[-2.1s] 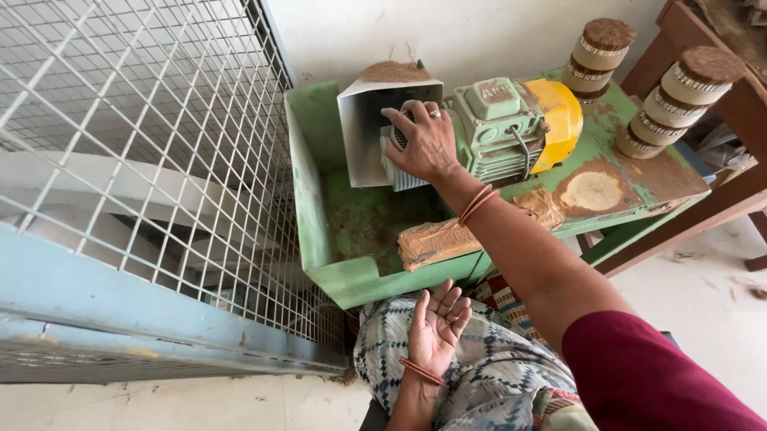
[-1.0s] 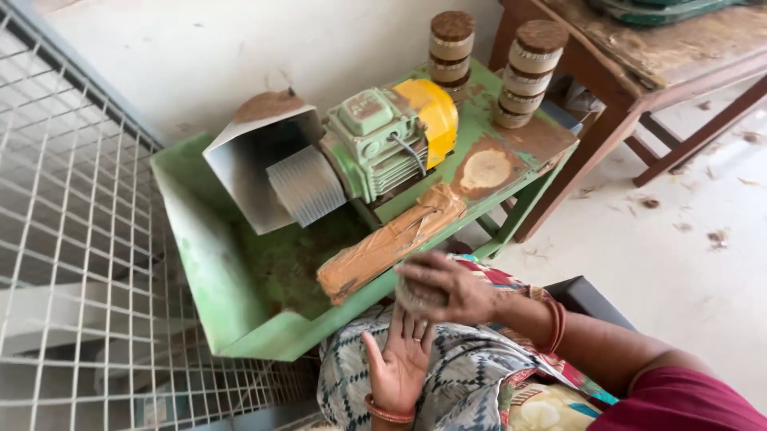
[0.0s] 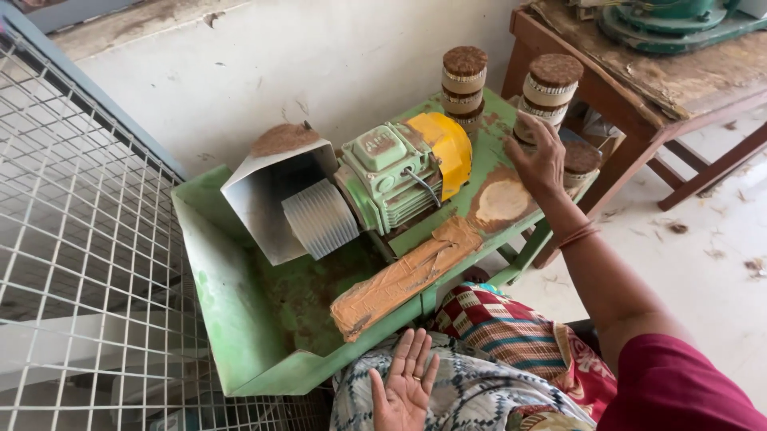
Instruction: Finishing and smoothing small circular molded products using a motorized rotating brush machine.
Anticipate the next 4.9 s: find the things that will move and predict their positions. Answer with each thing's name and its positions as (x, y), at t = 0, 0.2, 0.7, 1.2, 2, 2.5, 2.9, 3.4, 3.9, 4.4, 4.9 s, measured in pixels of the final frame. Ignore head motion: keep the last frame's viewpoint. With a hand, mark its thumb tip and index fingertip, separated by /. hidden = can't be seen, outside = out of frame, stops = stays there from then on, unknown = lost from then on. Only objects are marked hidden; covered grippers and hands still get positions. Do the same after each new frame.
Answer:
round brown bundle with paper band: (464, 71) (464, 71) (496, 83) (336, 218) (305, 208) (318, 246) (295, 207) (291, 187) (310, 229) (312, 250) (291, 204)
left hand: (370, 363)/(408, 333) (367, 367)/(406, 336) (364, 366)/(403, 333) (361, 366)/(402, 333) (363, 363)/(404, 333) (361, 364)/(400, 337) (357, 364)/(395, 336) stops
right hand: (504, 143)/(520, 114) (463, 101)/(503, 56) (487, 96)/(510, 60) (322, 230)/(323, 200) (286, 221)/(272, 191) (299, 253)/(286, 227) (278, 214)/(268, 186) (274, 200)/(264, 171) (291, 240)/(277, 210) (299, 260)/(280, 232) (274, 214)/(261, 186)

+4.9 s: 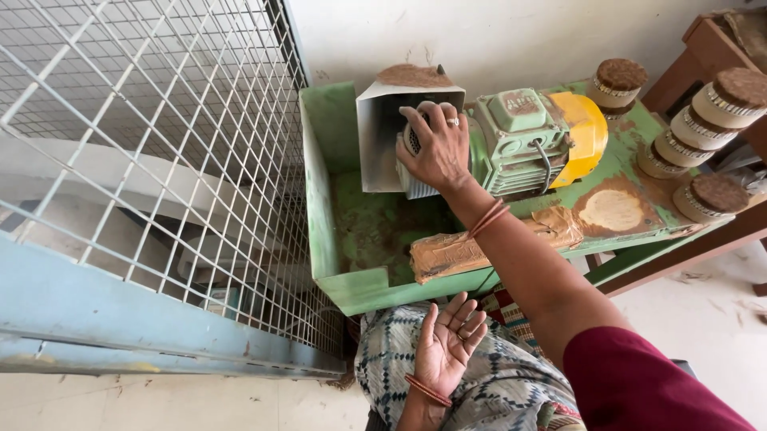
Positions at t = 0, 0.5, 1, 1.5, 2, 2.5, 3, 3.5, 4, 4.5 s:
round brown bundle with paper band: (422, 136) (418, 129) (426, 154) (436, 193) (412, 165) (430, 125) (420, 143) (426, 193) (435, 151) (422, 132)
right hand: (402, 141)/(405, 109) (399, 135)/(399, 104) (404, 161)/(403, 127) (417, 195)/(417, 163) (394, 170)/(393, 140) (411, 132)/(414, 100) (397, 149)/(400, 117) (406, 199)/(402, 166) (415, 155)/(415, 123) (401, 138)/(402, 106)

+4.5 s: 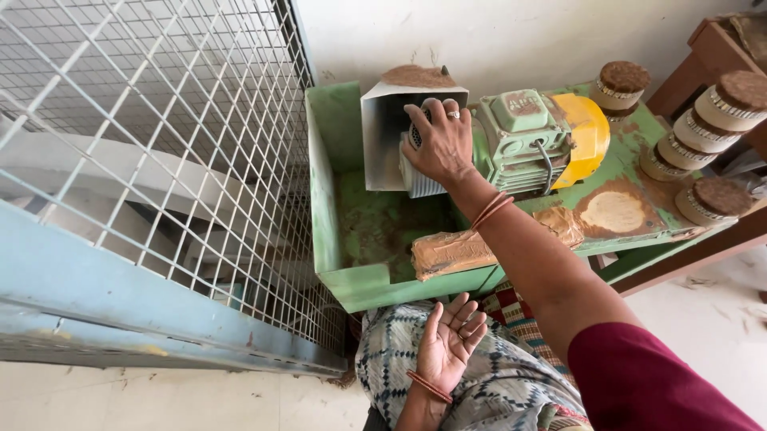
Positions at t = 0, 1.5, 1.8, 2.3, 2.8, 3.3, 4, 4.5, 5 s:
round brown bundle with paper band: (428, 132) (428, 172) (428, 153) (444, 181) (437, 171) (458, 317) (620, 204) (616, 199) (638, 187)
left hand: (436, 305)/(466, 297) (438, 305)/(466, 297) (439, 305)/(467, 297) (439, 305)/(466, 297) (439, 304)/(466, 296) (429, 302)/(456, 289) (446, 298)/(487, 283) (454, 295)/(493, 286) (451, 293)/(487, 285)
right hand: (407, 137)/(408, 106) (412, 175)/(413, 143) (409, 163)/(409, 129) (426, 181)/(427, 149) (421, 170)/(425, 138) (485, 293)/(455, 282) (623, 193)/(655, 153) (607, 204)/(643, 158) (619, 185)/(649, 147)

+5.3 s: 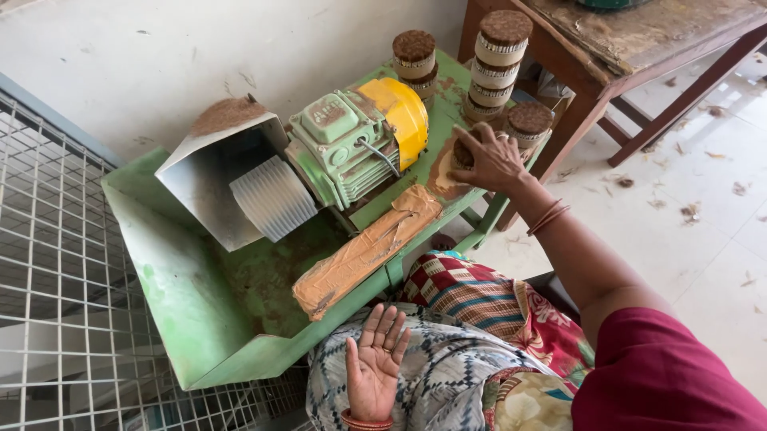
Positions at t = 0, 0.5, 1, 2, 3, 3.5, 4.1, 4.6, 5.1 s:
round brown bundle with paper band: (472, 151) (511, 115) (541, 110) stops
round brown bundle with paper band: (413, 55) (413, 55) (413, 55) (385, 147) (256, 189) (286, 232) (281, 240) (260, 198) (245, 178)
left hand: (347, 337)/(378, 308) (352, 335)/(380, 308) (363, 338)/(391, 314) (351, 339)/(379, 312) (348, 345)/(378, 319) (347, 345)/(378, 321) (344, 345)/(374, 321) stops
right hand: (453, 173)/(459, 122) (483, 126)/(496, 83) (448, 86)/(468, 36) (401, 116)/(377, 110) (230, 211)/(211, 182) (261, 250)/(238, 223) (259, 260)/(232, 233) (235, 223)/(215, 192) (222, 202)/(202, 170)

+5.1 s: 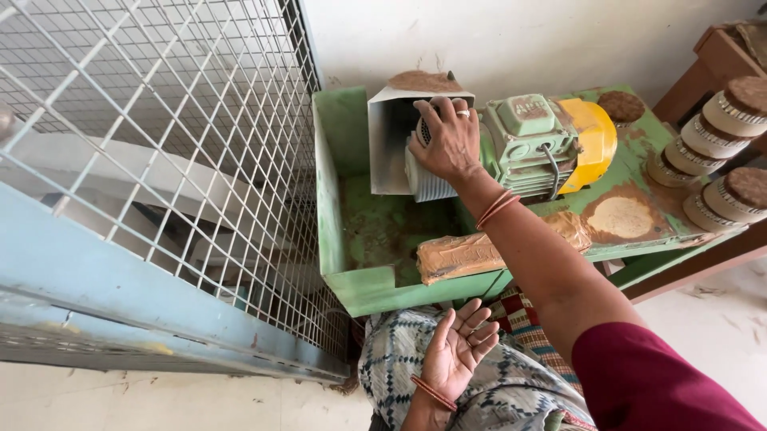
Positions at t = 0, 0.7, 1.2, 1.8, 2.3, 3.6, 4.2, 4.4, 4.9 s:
round brown bundle with paper band: (433, 129) (430, 131) (434, 139) (436, 155) (447, 187) (438, 207) (434, 187) (438, 156) (435, 184)
right hand: (414, 138)/(418, 105) (412, 139)/(415, 106) (414, 143)/(416, 109) (413, 162)/(415, 128) (431, 192)/(431, 158) (421, 211)/(419, 177) (415, 196)/(413, 158) (418, 162)/(419, 126) (417, 189)/(414, 154)

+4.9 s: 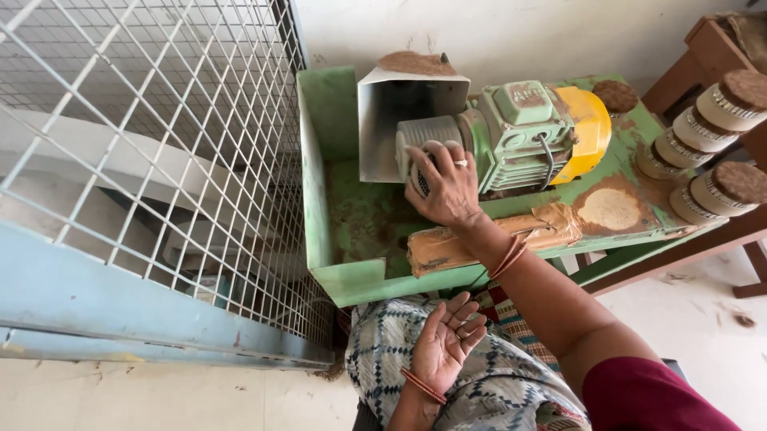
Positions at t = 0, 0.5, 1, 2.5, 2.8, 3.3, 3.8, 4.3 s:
round brown bundle with paper band: (430, 177) (437, 152) (428, 121) (436, 169) (429, 141) (446, 180) (454, 312) (651, 194)
left hand: (440, 304)/(466, 297) (439, 306)/(464, 298) (440, 304)/(464, 297) (442, 306)/(466, 299) (443, 306)/(467, 298) (443, 305)/(468, 298) (420, 302)/(447, 286) (439, 306)/(481, 288)
right hand: (411, 182)/(409, 146) (417, 155)/(421, 121) (410, 127)/(414, 90) (416, 172)/(416, 138) (407, 155)/(406, 115) (429, 186)/(428, 149) (474, 290)/(449, 278) (605, 198)/(650, 151)

